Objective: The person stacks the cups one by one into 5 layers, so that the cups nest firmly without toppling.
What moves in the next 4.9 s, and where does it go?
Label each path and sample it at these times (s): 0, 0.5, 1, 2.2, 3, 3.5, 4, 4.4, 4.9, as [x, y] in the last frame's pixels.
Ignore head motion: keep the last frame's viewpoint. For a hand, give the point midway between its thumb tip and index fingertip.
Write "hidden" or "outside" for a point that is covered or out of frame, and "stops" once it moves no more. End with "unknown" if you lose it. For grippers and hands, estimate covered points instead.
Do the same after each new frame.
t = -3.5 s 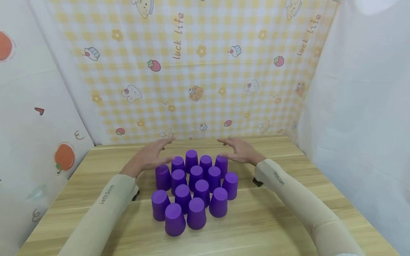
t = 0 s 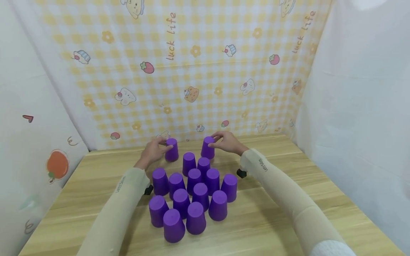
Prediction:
purple plastic cup: [208, 147] [205, 146] [201, 144] [194, 147] [191, 147] stops
left hand: [167, 144] [168, 145] [168, 145] [164, 150] [162, 161] [161, 167] [158, 175] [158, 179] [159, 181]
right hand: [207, 142] [203, 141] [198, 139] [191, 142] [188, 144] stops

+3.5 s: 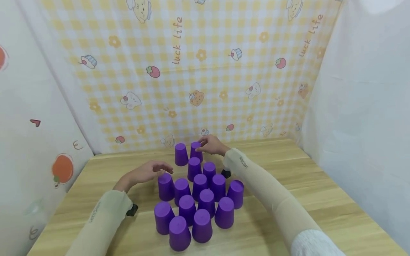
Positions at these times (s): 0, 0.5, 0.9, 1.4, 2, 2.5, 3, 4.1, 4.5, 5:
purple plastic cup: [166, 187] [166, 186] [166, 187] [166, 186] [166, 185] [167, 183] [167, 178] [166, 162] [166, 159] [166, 156]
left hand: [166, 172] [164, 179] [164, 184] [164, 185] [164, 184] [165, 181] [165, 176] [163, 157] [162, 155] [162, 152]
right hand: [194, 148] [193, 147] [193, 147] [193, 148] [198, 146] [201, 149] [203, 153] [208, 166] stops

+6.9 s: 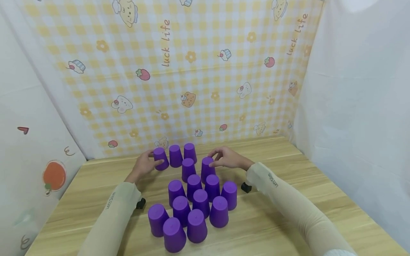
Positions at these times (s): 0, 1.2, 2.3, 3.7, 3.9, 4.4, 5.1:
purple plastic cup: [208, 168] [209, 157] [206, 152] [202, 152] stops
right hand: [206, 163] [207, 151] [205, 146] [204, 145] [206, 145] [206, 145] [197, 153]

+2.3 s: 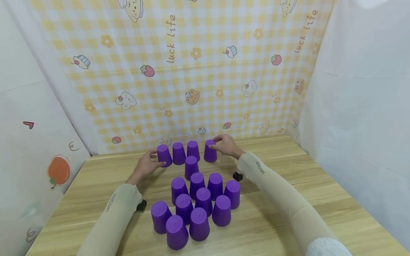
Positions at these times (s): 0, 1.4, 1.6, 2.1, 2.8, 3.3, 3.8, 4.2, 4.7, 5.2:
right hand: [208, 145] [208, 144] [210, 143] [210, 144] [201, 152] [194, 159] stops

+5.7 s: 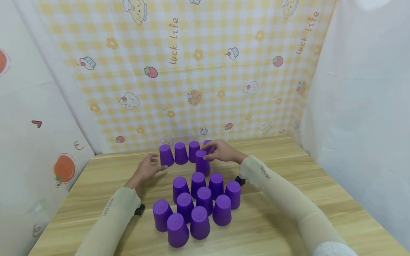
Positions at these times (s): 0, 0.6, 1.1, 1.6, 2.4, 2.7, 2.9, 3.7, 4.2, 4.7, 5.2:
purple plastic cup: [202, 162] [213, 159] [221, 153] stops
left hand: [158, 161] [158, 158] [159, 157] [158, 159] [157, 165] [166, 169] [174, 175] [178, 184] stops
right hand: [200, 155] [211, 151] [220, 145] [223, 143] [222, 143] [222, 144] [223, 144] [226, 153] [225, 157] [223, 160] [220, 167]

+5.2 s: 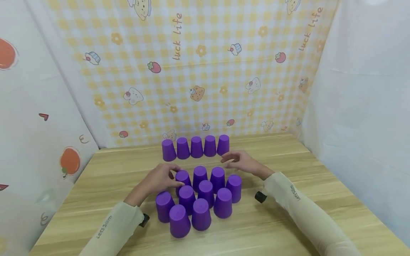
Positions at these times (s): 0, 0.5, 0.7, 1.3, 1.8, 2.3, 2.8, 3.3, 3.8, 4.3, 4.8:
purple plastic cup: [183, 181] [182, 178] [182, 177] [181, 176] [181, 176] [182, 175] [179, 165] [174, 154] [172, 149] [171, 141] [172, 135]
purple plastic cup: [218, 178] [217, 178] [218, 178] [216, 178] [214, 175] [216, 170] [216, 159] [217, 148] [214, 145] [213, 142] [212, 138]
left hand: [181, 179] [179, 176] [179, 175] [179, 176] [178, 178] [180, 176] [175, 163] [170, 154] [168, 147] [167, 139] [166, 132]
right hand: [221, 162] [219, 172] [219, 173] [215, 176] [215, 172] [216, 165] [216, 154] [218, 144] [214, 140] [212, 136] [211, 133]

